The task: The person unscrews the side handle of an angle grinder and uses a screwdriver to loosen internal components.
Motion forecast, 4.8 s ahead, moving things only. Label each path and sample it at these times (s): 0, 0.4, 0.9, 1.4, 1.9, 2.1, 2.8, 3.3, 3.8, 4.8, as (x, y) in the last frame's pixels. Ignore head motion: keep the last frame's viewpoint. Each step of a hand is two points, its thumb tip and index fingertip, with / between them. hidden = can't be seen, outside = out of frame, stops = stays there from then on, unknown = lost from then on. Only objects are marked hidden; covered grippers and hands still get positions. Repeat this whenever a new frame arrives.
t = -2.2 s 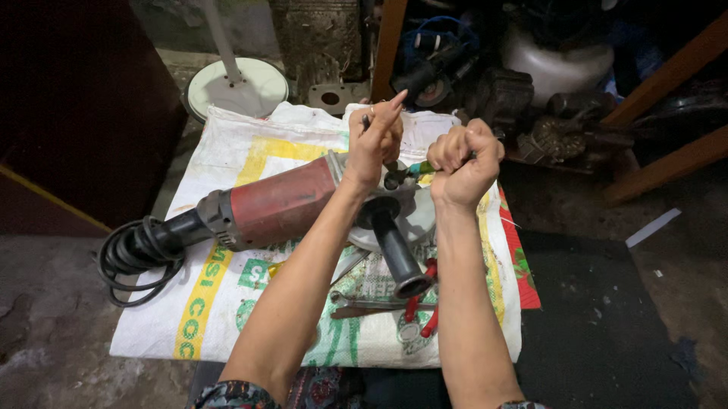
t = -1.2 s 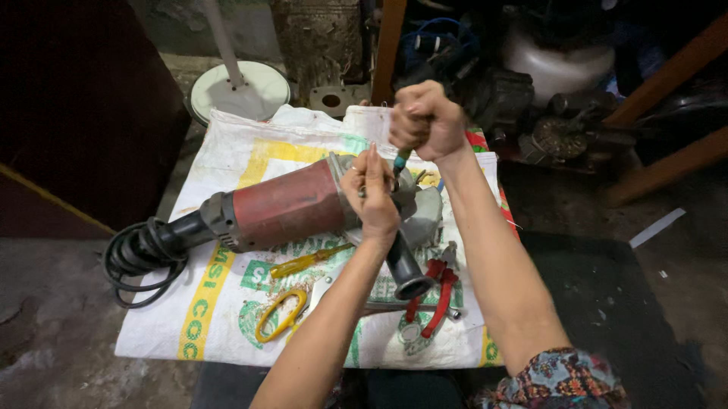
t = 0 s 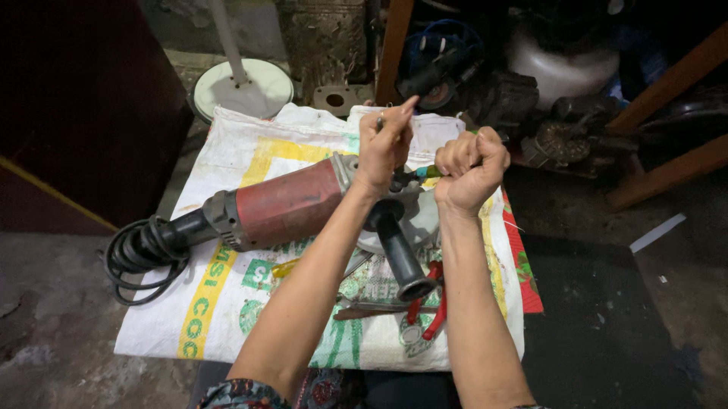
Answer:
green-handled pliers: (419, 173) (415, 171) (393, 162) (413, 167) (419, 171) (420, 171) (410, 168) (407, 164) (419, 177) (411, 171)
left hand: (406, 109)/(404, 134) (393, 107)/(396, 136) (376, 134)/(384, 158) (399, 110)/(391, 139) (402, 95)/(401, 131) (400, 97)/(410, 102) (368, 114)/(379, 148) (369, 119)/(378, 153) (411, 96)/(408, 135) (376, 115)/(380, 151)
right hand: (485, 136)/(479, 164) (490, 119)/(475, 159) (390, 108)/(397, 135) (481, 110)/(473, 152) (496, 125)/(475, 166) (494, 123)/(476, 164) (463, 111)/(467, 147) (449, 103)/(460, 135) (487, 143)/(476, 180) (464, 120)/(470, 151)

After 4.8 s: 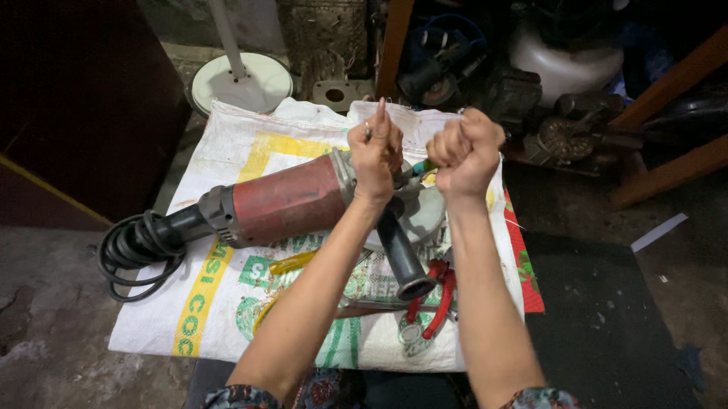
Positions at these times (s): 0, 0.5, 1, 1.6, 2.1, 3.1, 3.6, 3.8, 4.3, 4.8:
green-handled pliers: (414, 169) (388, 164) (416, 172) (423, 170) (422, 168) (409, 163) (418, 172) (419, 171) (411, 169) (394, 167)
left hand: (380, 111)/(383, 149) (366, 149)/(383, 156) (403, 105)/(408, 130) (407, 94)/(411, 122) (405, 93)/(412, 118) (368, 117)/(374, 153) (400, 105)/(399, 136) (394, 106)/(402, 131) (380, 124)/(385, 152) (361, 146)/(368, 172)
right hand: (470, 117)/(475, 150) (377, 142)/(398, 157) (479, 130)/(477, 165) (487, 128)/(478, 163) (486, 125)/(474, 160) (445, 104)/(456, 136) (480, 130)/(477, 163) (478, 129)/(475, 163) (456, 112)/(467, 143) (383, 123)/(392, 137)

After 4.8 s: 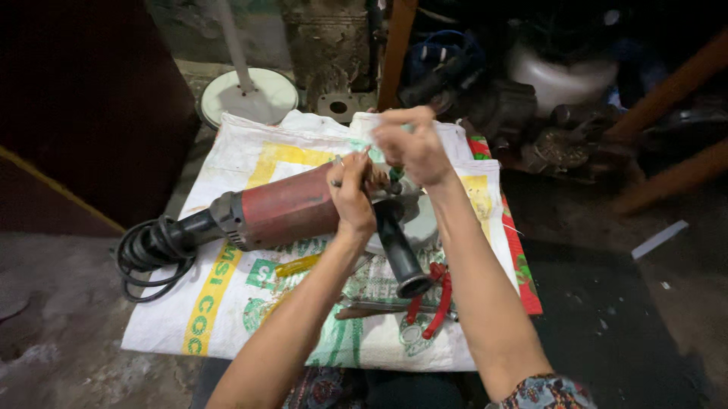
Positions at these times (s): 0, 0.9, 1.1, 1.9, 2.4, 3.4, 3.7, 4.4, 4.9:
green-handled pliers: (391, 173) (412, 175) (411, 176) (368, 162) (351, 148) stops
left hand: (360, 154)/(367, 178) (394, 126)/(386, 154) (391, 130)/(384, 155) (356, 141)/(354, 133) (356, 160)/(343, 140) stops
right hand: (380, 132)/(388, 144) (464, 133)/(463, 163) (458, 130)/(463, 159) (381, 84)/(390, 114) (388, 184)/(393, 179) (396, 192)/(402, 182) stops

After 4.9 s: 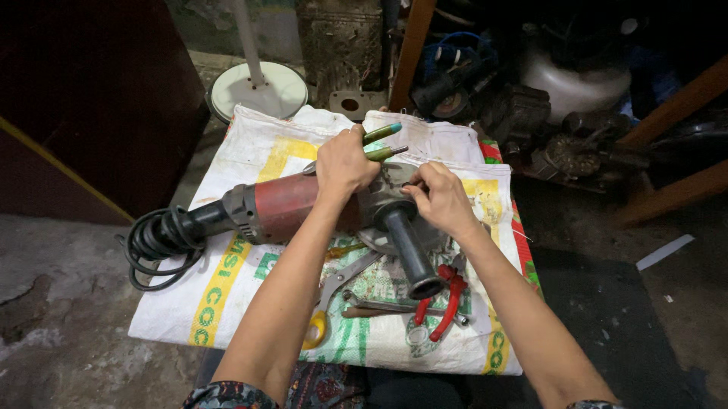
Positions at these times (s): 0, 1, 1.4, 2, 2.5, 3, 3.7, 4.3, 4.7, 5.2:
green-handled pliers: (369, 148) (368, 146) (368, 146) (370, 146) (369, 148) (370, 145) (369, 146) (369, 147) (367, 151) (402, 156)
left hand: (374, 157)/(360, 138) (373, 158)/(360, 140) (372, 158)/(360, 138) (376, 158)/(361, 140) (376, 155)/(361, 140) (373, 159)/(362, 137) (375, 156)/(360, 139) (395, 163)/(364, 143) (387, 170)/(372, 133) (393, 174)/(404, 125)
right hand: (406, 189)/(417, 183) (407, 190)/(418, 184) (407, 191)/(418, 181) (408, 191)/(422, 182) (416, 193)/(418, 181) (409, 190)/(421, 182) (410, 194)/(420, 181) (410, 190)/(418, 184) (411, 176)/(420, 148) (402, 177)/(401, 140)

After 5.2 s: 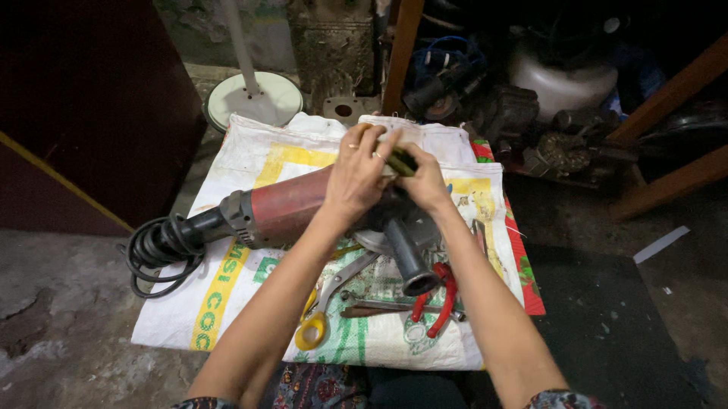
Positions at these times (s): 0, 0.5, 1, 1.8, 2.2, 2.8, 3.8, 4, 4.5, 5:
green-handled pliers: (396, 158) (429, 156) (431, 157) (429, 160) (430, 159) (431, 157) (414, 161) stops
left hand: (388, 176)/(396, 128) (405, 199)/(405, 183) (408, 192)/(415, 173) (404, 195)/(410, 188) (416, 199)/(406, 190) (406, 195)/(396, 194) (411, 198)/(416, 182) (405, 196)/(406, 193) (414, 200)/(415, 191) (414, 202)/(408, 188)
right hand: (397, 179)/(395, 143) (411, 165)/(425, 158) (424, 166)/(430, 166) (426, 167)/(432, 170) (426, 166)/(435, 173) (427, 166)/(437, 172) (432, 168)/(428, 171) stops

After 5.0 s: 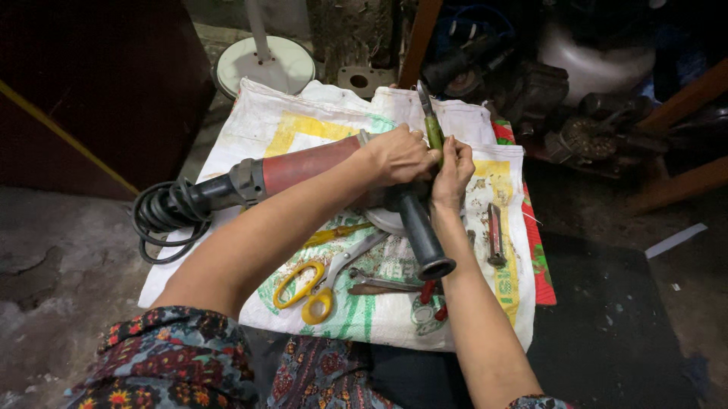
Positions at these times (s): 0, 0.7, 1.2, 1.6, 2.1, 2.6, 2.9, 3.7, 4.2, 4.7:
green-handled pliers: (433, 130) (434, 127) (433, 129) (434, 129) (432, 131) (432, 132) (441, 152) (423, 193) stops
left hand: (427, 173)/(421, 157) (428, 169)/(422, 154) (419, 164)/(417, 161) (422, 167)/(427, 158) (427, 173)/(406, 162) (417, 166)/(417, 163) (417, 170)/(415, 154) (389, 96)/(392, 95) stops
right hand: (452, 139)/(444, 146) (453, 137)/(446, 144) (452, 140)/(444, 145) (453, 139)/(445, 145) (451, 139)/(444, 143) (450, 141)/(445, 145) (441, 152)/(454, 161) (415, 159)/(426, 149) (418, 160)/(428, 155) (421, 162)/(429, 155)

